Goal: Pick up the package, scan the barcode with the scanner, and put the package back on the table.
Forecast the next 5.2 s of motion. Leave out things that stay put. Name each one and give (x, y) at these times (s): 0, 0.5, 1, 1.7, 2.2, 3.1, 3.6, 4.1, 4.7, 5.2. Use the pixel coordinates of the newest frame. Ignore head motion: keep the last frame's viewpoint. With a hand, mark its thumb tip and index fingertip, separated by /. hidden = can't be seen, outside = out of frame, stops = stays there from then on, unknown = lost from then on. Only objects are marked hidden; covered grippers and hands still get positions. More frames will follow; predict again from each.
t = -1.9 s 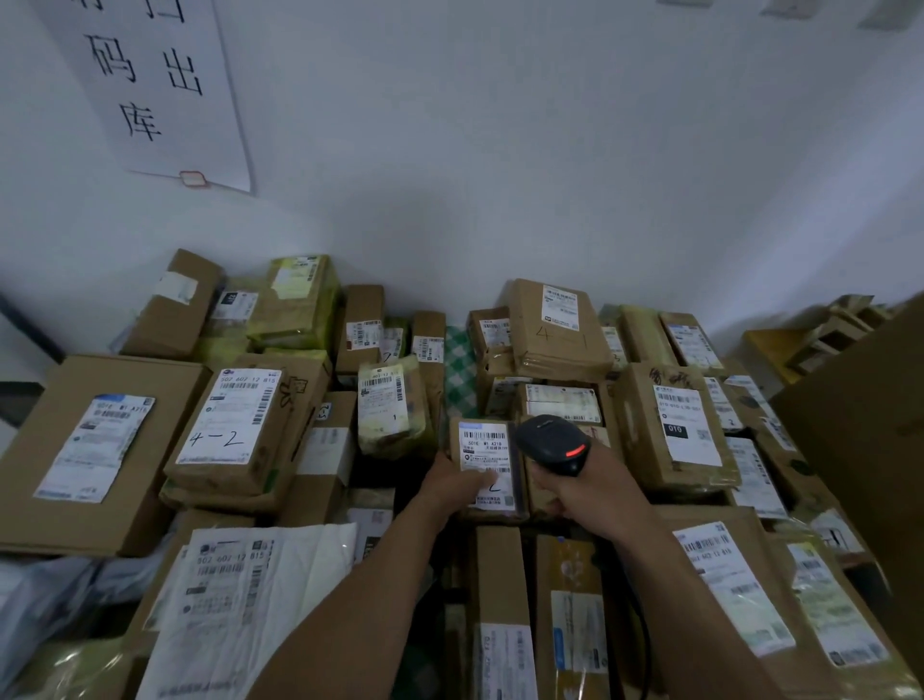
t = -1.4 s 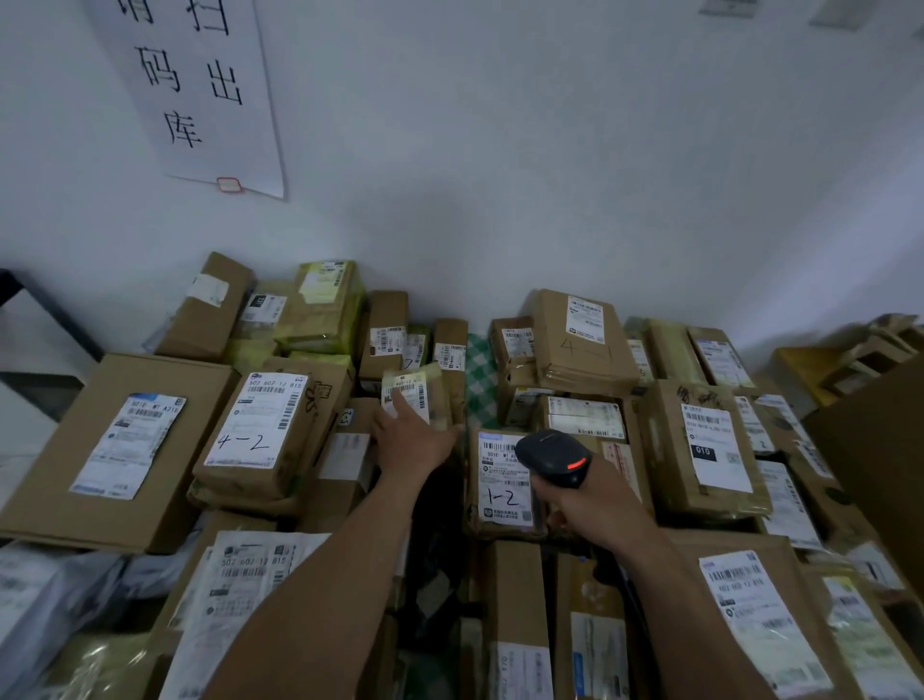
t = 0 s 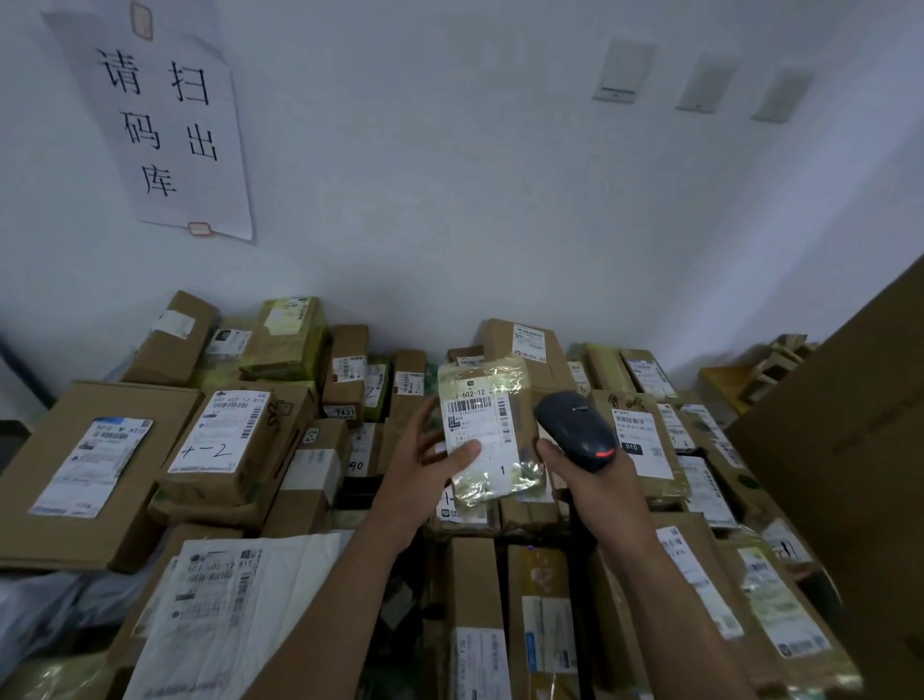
black barcode scanner: (576, 429) (524, 442) (523, 433) (522, 384) (518, 393) (512, 396) (482, 385) (478, 378) (479, 372) (487, 361)
small yellow-taped parcel: (489, 430) (449, 398) (443, 395) (460, 376) (466, 388) (467, 386) (453, 384) (449, 392) (450, 388) (449, 376)
left hand: (478, 450)/(448, 399) (467, 423)/(410, 363) (458, 419)/(403, 360) (448, 409)/(435, 354) (455, 425)/(449, 371) (461, 424)/(452, 372) (465, 401)/(456, 378) (471, 468)/(460, 460) (465, 480)/(460, 461) (464, 474)/(459, 454)
right hand: (537, 450)/(555, 424) (497, 462)/(504, 444) (494, 453)/(499, 445) (503, 395)/(506, 390) (499, 403)/(503, 398) (493, 406)/(497, 401) (464, 424)/(486, 379) (465, 420)/(483, 377) (468, 415)/(484, 369) (462, 399)/(490, 360)

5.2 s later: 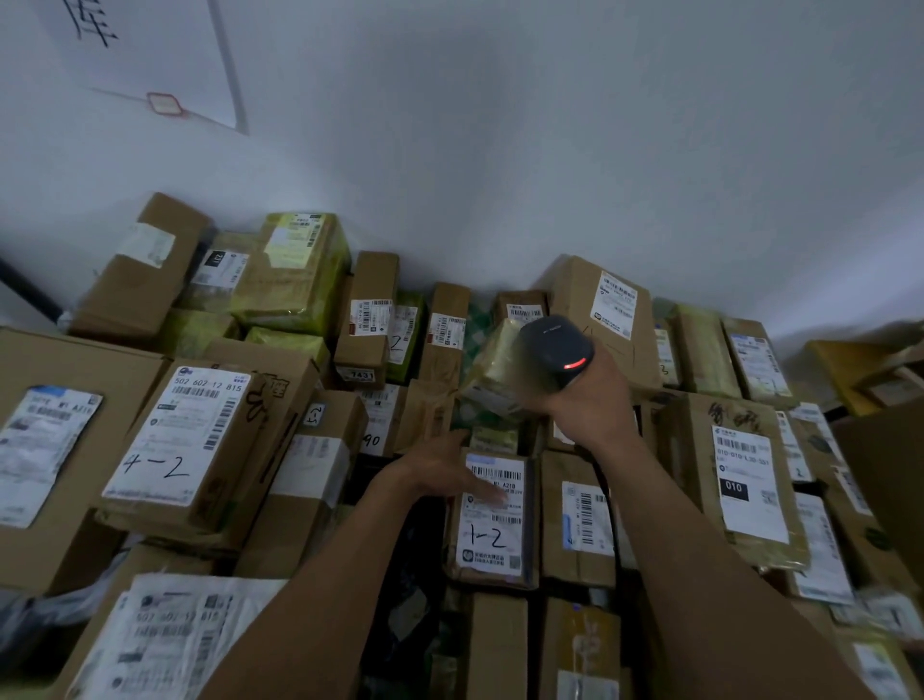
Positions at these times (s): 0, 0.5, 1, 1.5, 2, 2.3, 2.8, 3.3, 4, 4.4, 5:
black barcode scanner: (556, 351) (568, 337) (570, 360) (595, 363) (596, 374) (591, 386) (570, 398) (549, 411) (618, 396) (679, 447) (660, 471)
small yellow-taped parcel: (500, 372) (495, 361) (490, 347) (496, 341) (499, 385) (508, 399) (511, 412) (507, 420) stops
small brown box with white label: (424, 414) (424, 414) (424, 414) (424, 414) (424, 414) (424, 414) (424, 414) (433, 415) (507, 437) (675, 645) (555, 437)
left hand: (504, 499)/(500, 462) (513, 419)/(473, 346) (519, 362)/(470, 348) (518, 378)/(442, 342) (536, 443)/(461, 364) (544, 464)/(480, 378) (503, 431)/(482, 413) (462, 438)/(426, 400) (468, 400)/(443, 350) (569, 468)/(529, 410) (540, 413)/(475, 342)
right hand: (515, 404)/(559, 346) (552, 380)/(565, 346) (549, 390)/(560, 363) (569, 382)/(580, 366) (571, 396)/(581, 376) (564, 407)/(575, 387) (547, 422)/(558, 398) (528, 434)/(539, 406) (576, 412)/(587, 391) (628, 468)/(652, 423) (624, 500)/(630, 463)

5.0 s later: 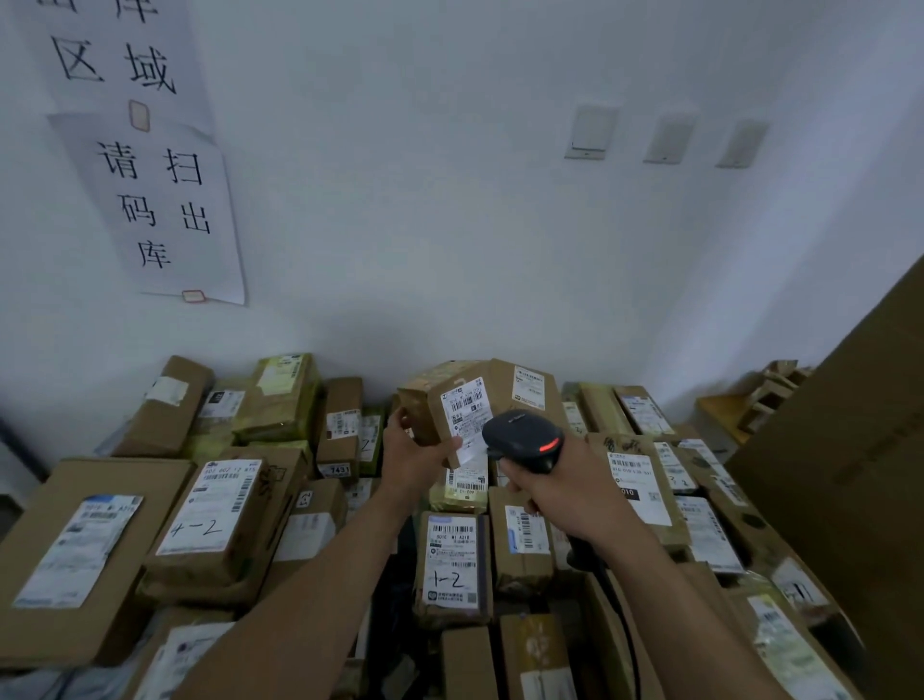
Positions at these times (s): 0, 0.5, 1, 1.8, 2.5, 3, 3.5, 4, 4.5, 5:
black barcode scanner: (523, 440) (527, 438) (532, 381) (501, 392) (491, 401) (496, 385) (514, 375) (548, 391) (514, 411) (468, 435)
small brown box with white label: (449, 411) (449, 409) (433, 372) (468, 376) (465, 384) stops
long narrow brown box: (404, 429) (404, 429) (404, 429) (404, 429) (405, 425) (408, 391) (458, 401) (485, 423) (432, 393) (404, 414)
left hand: (465, 443)/(418, 408) (460, 443)/(415, 408) (449, 383)/(407, 375) (474, 392)/(467, 392) (418, 443)/(390, 423) (423, 406)/(389, 387) (471, 442)/(439, 401) (471, 451)/(459, 420) (436, 411)/(406, 381) (389, 407)/(375, 397)
right hand: (506, 460)/(508, 442) (512, 460)/(514, 437) (514, 394)/(521, 385) (488, 401)/(493, 394) (478, 414)/(482, 400) (479, 399)/(484, 389) (485, 384)/(506, 364) (501, 433)/(521, 394) (488, 436)/(501, 399) (448, 462)/(461, 413)

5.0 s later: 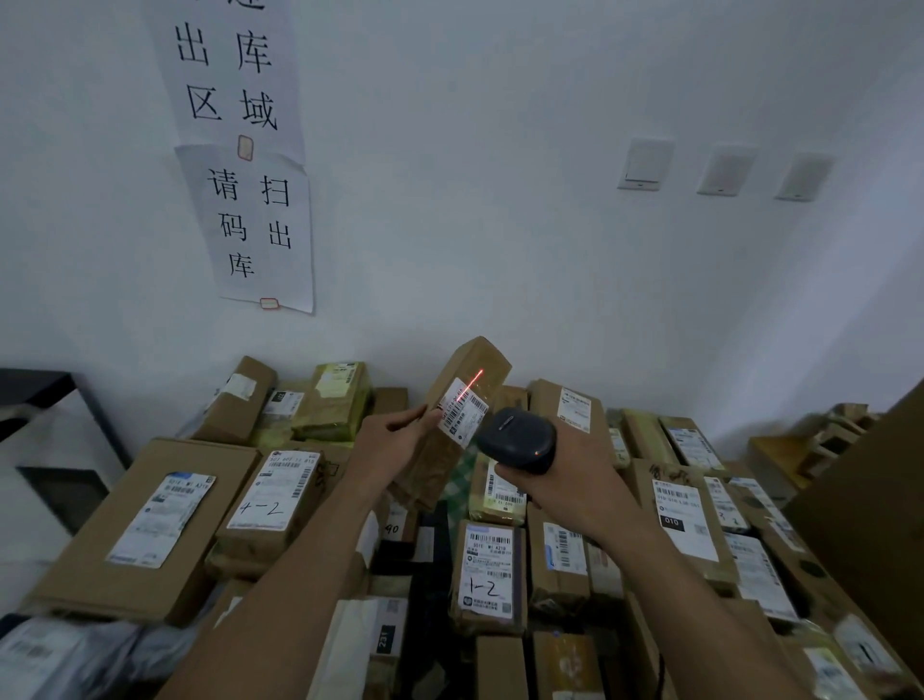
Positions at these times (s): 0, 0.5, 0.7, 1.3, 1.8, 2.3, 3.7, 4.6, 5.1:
black barcode scanner: (517, 440) (513, 444) (512, 443) (527, 412) (521, 434) (510, 435) (534, 441) (562, 472) (526, 493)
long narrow brown box: (453, 420) (447, 424) (447, 423) (448, 406) (467, 444) (469, 450) hidden hidden hidden
long brown box with wraparound label: (387, 403) (387, 403) (387, 403) (387, 403) (387, 403) (387, 403) (464, 434) (479, 438) (468, 441)
left hand: (443, 410)/(429, 401) (438, 411)/(424, 404) (436, 409)/(424, 403) (452, 411)/(428, 401) (463, 447)/(461, 448) (460, 460)/(461, 456) (491, 486)/(464, 460) (467, 478)/(453, 444) (442, 446)/(433, 422)
right hand: (498, 464)/(511, 419) (496, 470)/(509, 423) (495, 470)/(510, 424) (512, 424)/(516, 414) (509, 440)/(514, 437) (500, 444)/(505, 434) (511, 459)/(519, 469) (536, 496)/(543, 499) (507, 523)/(518, 496)

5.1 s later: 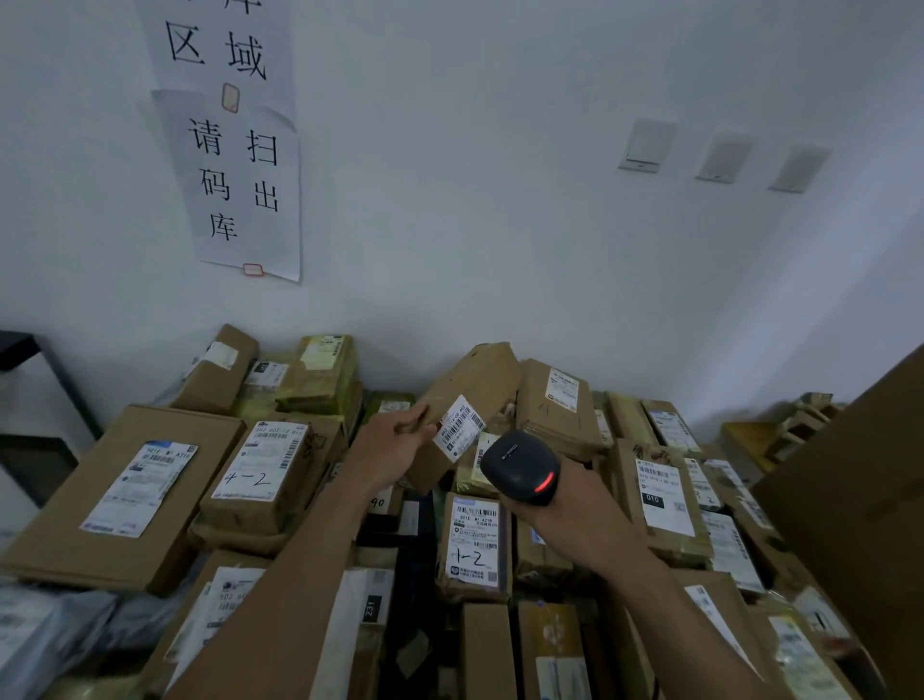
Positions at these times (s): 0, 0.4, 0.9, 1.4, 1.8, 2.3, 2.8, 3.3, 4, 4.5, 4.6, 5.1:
black barcode scanner: (521, 468) (513, 474) (525, 453) (507, 442) (506, 445) (506, 444) (530, 484) (531, 649) outside outside outside outside
long brown box with wraparound label: (462, 416) (458, 420) (423, 399) (450, 410) (455, 414) stops
white padded envelope: (231, 621) (231, 621) (231, 621) (231, 621) (231, 621) (231, 621) (231, 621) (247, 643) (317, 629) (470, 678) (468, 684) (437, 640)
left hand: (436, 421)/(426, 396) (430, 426)/(421, 400) (413, 416)/(400, 411) (440, 411)/(439, 418) (452, 428)/(456, 430) (456, 420)/(454, 427) (435, 472)/(434, 461) (376, 661)/(325, 592) outside outside outside outside
right hand: (502, 496)/(513, 471) (500, 503)/(507, 475) (507, 477)/(513, 457) (496, 462)/(508, 464) (493, 462)/(498, 456) (494, 462)/(499, 449) (509, 506)/(516, 497) (502, 691)/(508, 661) outside outside outside outside

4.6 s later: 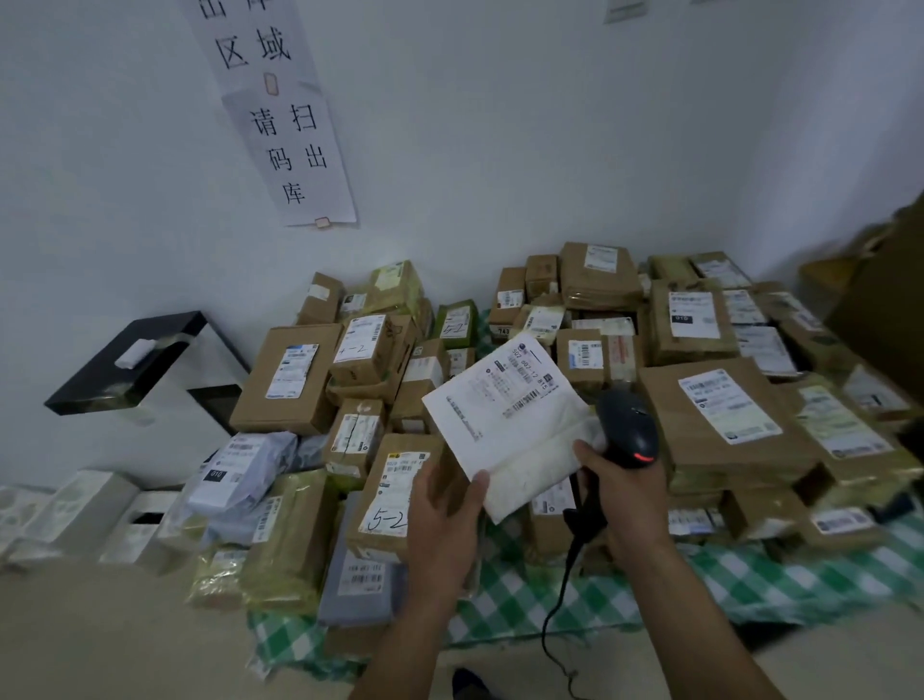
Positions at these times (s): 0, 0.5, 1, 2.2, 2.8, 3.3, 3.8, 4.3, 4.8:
black barcode scanner: (627, 427) (595, 430) (581, 438) (649, 407) (570, 423) (530, 454) (557, 426) (599, 415) (560, 440)
white padded envelope: (513, 424) (485, 397) (491, 386) (584, 334) (592, 344) stops
brown box marked 5-2: (397, 494) (397, 494) (397, 494) hidden (397, 473) (411, 458) (500, 426) (525, 417) (480, 404)
left hand: (486, 473)/(456, 455) (461, 423)/(455, 416) (467, 409)/(461, 400) (552, 342)/(548, 334) (471, 438)/(438, 411) (452, 477)/(379, 437) (489, 400)/(458, 393) (500, 443)/(490, 423) (481, 429)/(426, 394)
right hand: (575, 447)/(590, 435) (568, 452)/(578, 437) (557, 461)/(569, 455) (622, 426)/(635, 415) (550, 445)/(555, 433) (510, 475)/(516, 454) (518, 456)/(537, 419) (556, 450)/(570, 417) (530, 465)/(536, 438)

